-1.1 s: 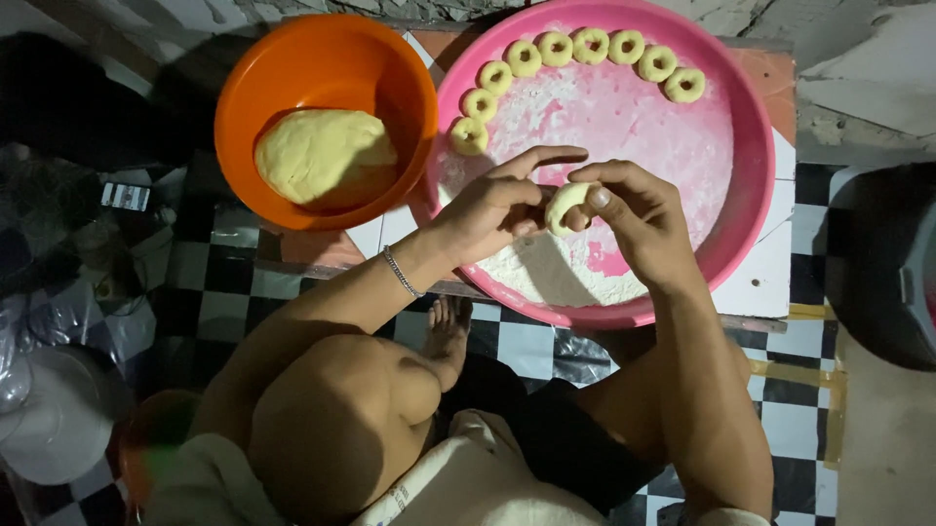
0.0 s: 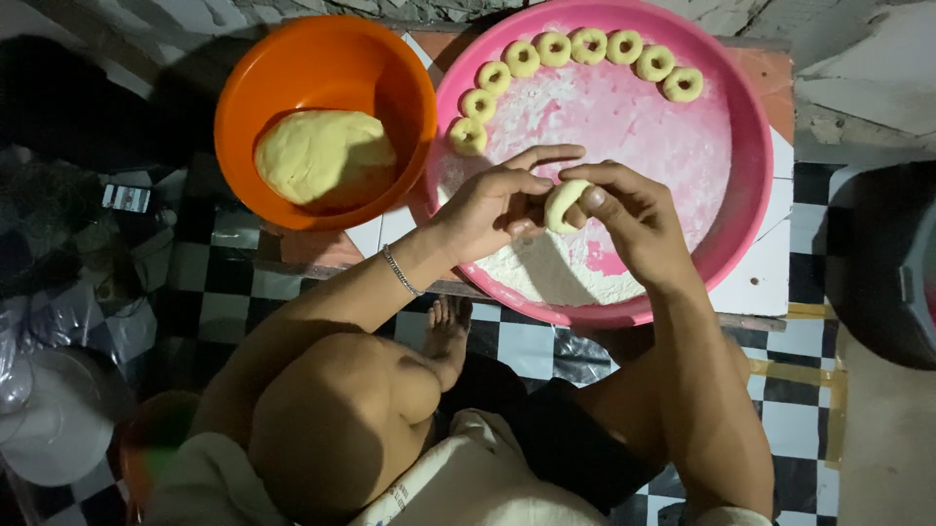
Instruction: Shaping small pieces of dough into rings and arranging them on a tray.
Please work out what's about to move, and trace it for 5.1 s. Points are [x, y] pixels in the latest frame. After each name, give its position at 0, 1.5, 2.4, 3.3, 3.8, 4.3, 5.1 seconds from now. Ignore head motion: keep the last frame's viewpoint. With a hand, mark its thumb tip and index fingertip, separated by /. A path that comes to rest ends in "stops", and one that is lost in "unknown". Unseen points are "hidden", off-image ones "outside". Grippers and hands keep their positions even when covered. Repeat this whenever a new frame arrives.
right hand: [586, 191]/[564, 174] [581, 190]/[564, 168] [589, 191]/[570, 184] [570, 204]/[562, 167] [573, 198]/[558, 169] [580, 192]/[557, 172] [583, 195]/[570, 167]

